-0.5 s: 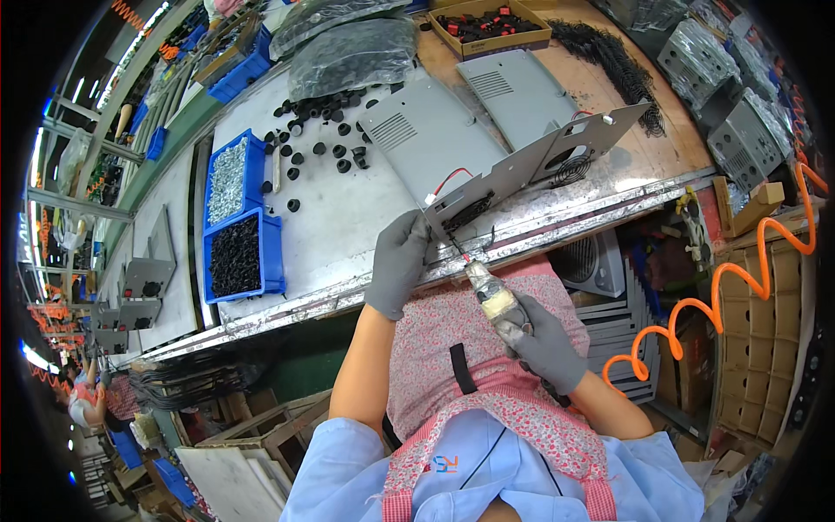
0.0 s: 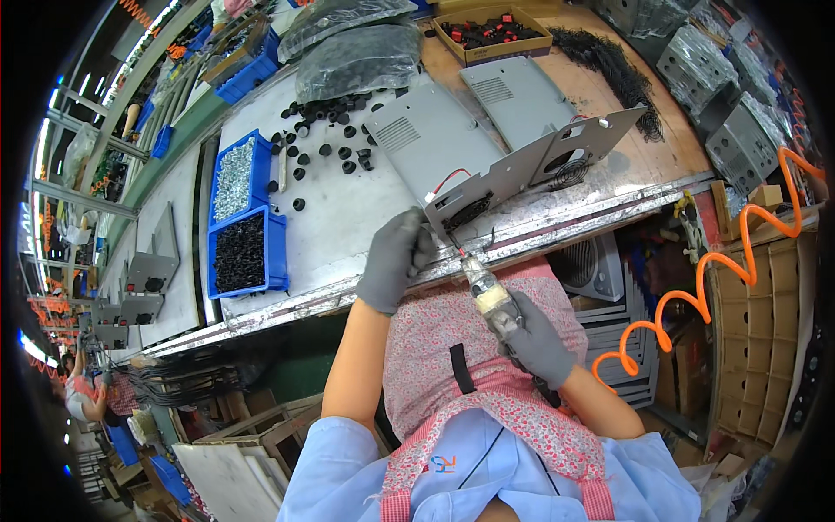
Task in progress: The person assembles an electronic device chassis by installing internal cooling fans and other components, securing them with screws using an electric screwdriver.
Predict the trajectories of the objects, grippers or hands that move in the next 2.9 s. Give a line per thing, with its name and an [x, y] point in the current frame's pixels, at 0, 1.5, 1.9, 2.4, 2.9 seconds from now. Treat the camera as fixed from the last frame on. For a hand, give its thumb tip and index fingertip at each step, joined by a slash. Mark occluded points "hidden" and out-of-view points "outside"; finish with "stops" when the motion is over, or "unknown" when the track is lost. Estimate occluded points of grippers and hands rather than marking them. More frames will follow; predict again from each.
tape-wrapped power screwdriver: [494, 303] [491, 315] [484, 318] [483, 318] [491, 317]
left hand: [413, 212]/[432, 223] [407, 250]/[422, 232] [410, 247]/[429, 245] [402, 237]/[426, 255] [433, 248]/[443, 252]
right hand: [497, 318]/[499, 293] [498, 341]/[501, 302] [491, 345]/[494, 307] [492, 346]/[491, 310] [501, 346]/[496, 308]

